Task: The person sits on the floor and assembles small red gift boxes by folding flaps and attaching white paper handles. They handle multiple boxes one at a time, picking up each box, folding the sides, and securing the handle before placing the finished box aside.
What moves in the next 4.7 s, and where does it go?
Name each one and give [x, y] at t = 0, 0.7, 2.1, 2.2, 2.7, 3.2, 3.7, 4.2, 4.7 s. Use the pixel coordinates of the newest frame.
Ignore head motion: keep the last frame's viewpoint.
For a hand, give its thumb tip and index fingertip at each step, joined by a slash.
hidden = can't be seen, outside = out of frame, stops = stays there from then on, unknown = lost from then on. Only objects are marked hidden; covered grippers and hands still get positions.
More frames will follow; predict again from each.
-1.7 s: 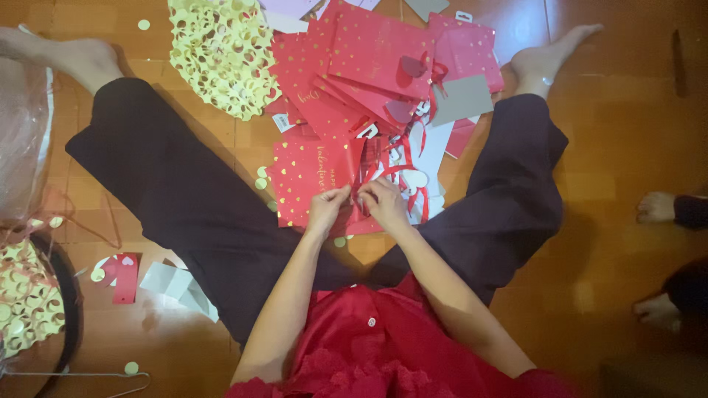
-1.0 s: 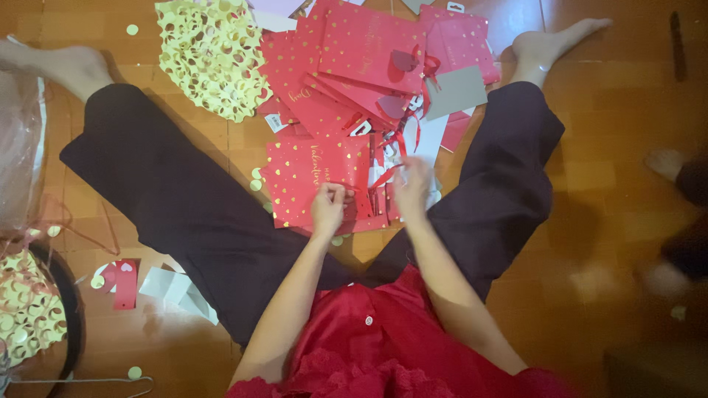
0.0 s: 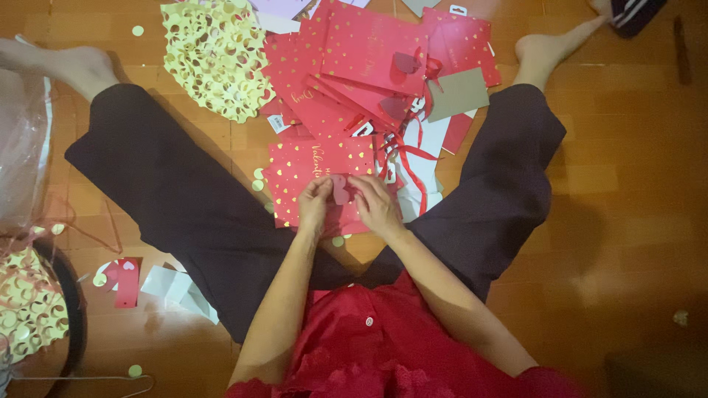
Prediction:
dark red heart-shaped tag: [340, 189] [345, 197] hidden hidden [357, 204] [356, 207] [346, 212] [346, 212] hidden
left hand: [328, 182]/[332, 180] [339, 187]/[343, 183] [363, 191]/[362, 189] [361, 176]/[361, 179] [342, 159]/[348, 150] [325, 138]/[325, 129] [353, 173]/[350, 162] [354, 172]/[352, 171] [360, 181]/[357, 179]
right hand: [356, 195]/[353, 179] [356, 196]/[358, 189] [362, 197]/[359, 184] [360, 195]/[362, 185] [376, 180]/[382, 164] [361, 194]/[364, 174] [367, 185]/[374, 166] [368, 189]/[371, 168] [371, 181]/[367, 173]

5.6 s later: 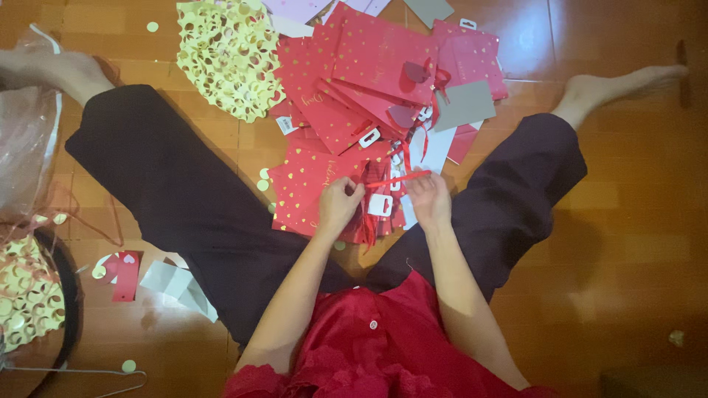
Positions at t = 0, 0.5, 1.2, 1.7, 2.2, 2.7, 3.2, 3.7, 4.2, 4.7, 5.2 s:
red Valentine gift bag with gold hearts: [324, 195] [318, 191] [330, 191] [364, 156] [397, 38] [384, 66] stops
red Valentine gift bag with gold hearts: hidden hidden hidden [339, 193] [339, 193] [339, 193] [339, 193] [341, 177] [350, 174] [365, 167] [362, 160]
dark red heart-shaped tag: hidden hidden [361, 217] [400, 183] [449, 63] [413, 97] stops
left hand: [362, 184]/[352, 192] [361, 184]/[354, 195] [351, 173]/[356, 176] [302, 176]/[307, 178] [326, 183]/[325, 185] [387, 201]/[377, 175] [379, 211]/[369, 181] [347, 190]/[341, 175] [351, 189]/[346, 178] [352, 187]/[351, 182] [347, 181]/[345, 178]
right hand: [434, 176]/[429, 175] [372, 213]/[368, 199] [370, 202]/[371, 207] [405, 156]/[406, 146] [475, 40]/[471, 33] [411, 159]/[410, 153] [410, 175]/[414, 173] [394, 193]/[392, 191] [369, 194]/[375, 174] [391, 193]/[388, 168] [371, 215]/[367, 201]

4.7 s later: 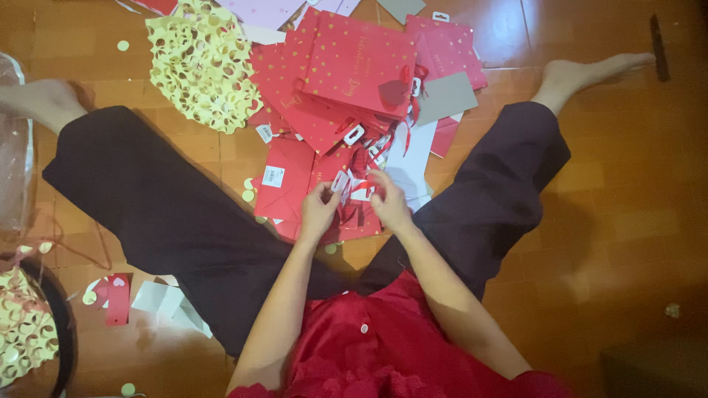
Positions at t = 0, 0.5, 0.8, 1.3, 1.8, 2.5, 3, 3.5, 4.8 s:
red Valentine gift bag with gold hearts: [313, 185] [306, 182] [324, 193] [306, 201] [310, 200] [311, 198] [299, 198] [289, 200] [327, 188]
left hand: [339, 191]/[338, 186] [333, 186]/[331, 183] [307, 195]/[296, 183] [363, 223]/[351, 196] [347, 203]/[348, 202] [348, 209]/[351, 204] [336, 210]/[343, 198] [334, 207]/[329, 191] [135, 305]/[98, 300]
right hand: [378, 194]/[373, 170] [359, 218]/[354, 204] [378, 178]/[382, 176] [378, 186]/[372, 182] [366, 195]/[363, 189] [356, 211]/[359, 205] [343, 209]/[340, 198] [341, 212]/[339, 202] [122, 320]/[74, 316]

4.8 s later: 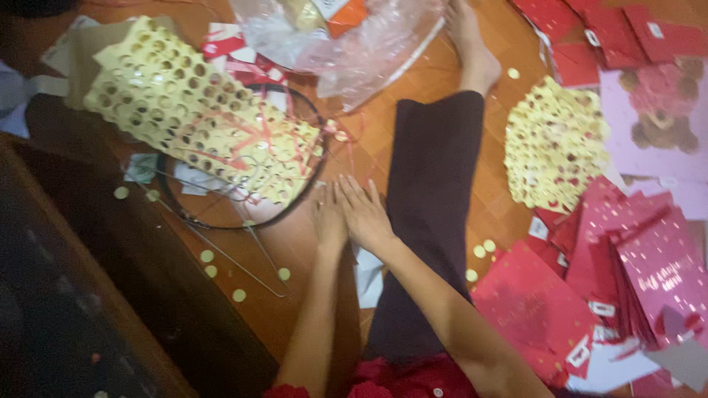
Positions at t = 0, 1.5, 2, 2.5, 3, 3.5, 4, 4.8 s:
red Valentine gift bag with gold hearts: [533, 310] [533, 310] [533, 310] [533, 310] [533, 310] [533, 310] [533, 310] [545, 295]
red rectangular gift tag with a heart: hidden hidden [556, 301] [548, 293] [520, 271] [506, 261] [521, 299] [521, 301]
left hand: [342, 202]/[334, 177] [576, 352]/[592, 347] [479, 334]/[479, 321] [438, 343]/[438, 341] [549, 301]/[542, 296] [531, 288]/[528, 283] [539, 322]/[548, 305] [557, 335]/[571, 330]
right hand: [348, 211]/[338, 181] [575, 355]/[619, 333] [594, 344]/[640, 335] [593, 338]/[617, 327] [550, 339]/[565, 329] [556, 334]/[561, 331] [557, 333]/[574, 320] [551, 327]/[551, 321]

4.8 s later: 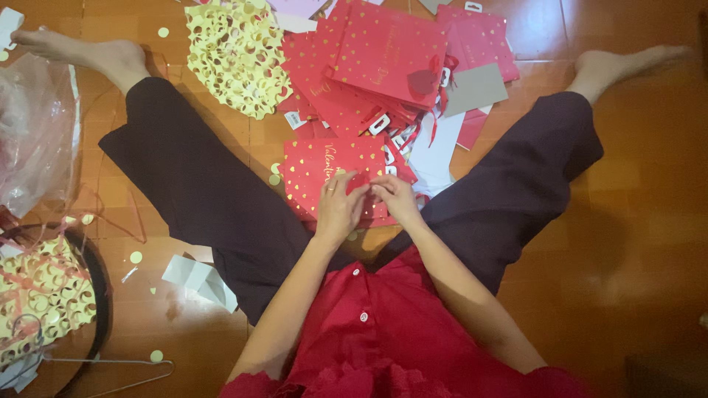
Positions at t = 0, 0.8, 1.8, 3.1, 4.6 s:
red Valentine gift bag with gold hearts: [335, 179] [334, 181] [335, 181] [331, 181] [321, 183]
red rectangular gift tag with a heart: [358, 186] hidden [355, 201] hidden hidden
left hand: [362, 198]/[365, 185] [364, 188]/[362, 188] [301, 158]/[304, 154] [368, 172]/[366, 169] [363, 167]/[355, 175]
right hand: [375, 187]/[372, 183] [371, 197]/[369, 185] [378, 189]/[378, 176] [389, 179]/[386, 177] [410, 169]/[408, 175]

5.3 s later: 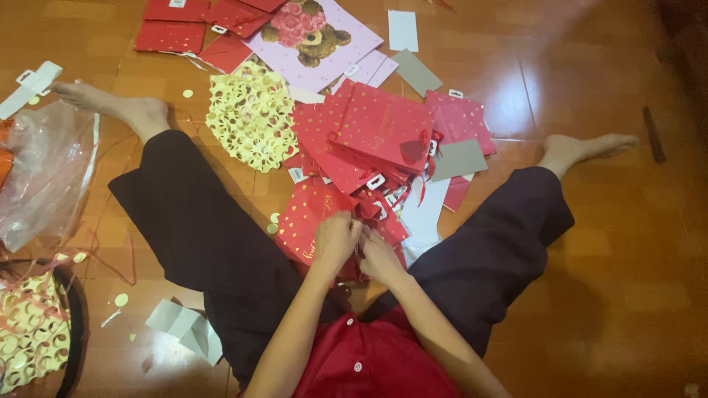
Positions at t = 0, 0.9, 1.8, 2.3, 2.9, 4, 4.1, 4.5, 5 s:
red Valentine gift bag with gold hearts: [320, 224] [324, 230] [324, 231] [357, 219] [335, 224] [371, 137] stops
red Valentine gift bag with gold hearts: hidden hidden hidden hidden [345, 249] [345, 249] [345, 249] [343, 237] [354, 220]
left hand: [356, 222]/[348, 225] [347, 212]/[338, 221] [349, 214]/[339, 225] [303, 207]/[303, 205] [304, 224]/[304, 223] [362, 269]/[363, 239] [362, 270]/[365, 241] [360, 268]/[366, 241] [343, 231]/[352, 216]
right hand: [359, 257]/[353, 233] [364, 239]/[364, 222] [353, 256]/[361, 231] [399, 233]/[408, 235] [368, 256]/[359, 237] [400, 225]/[400, 219] [392, 229]/[392, 226] [379, 246]/[383, 246] [403, 232]/[411, 206]

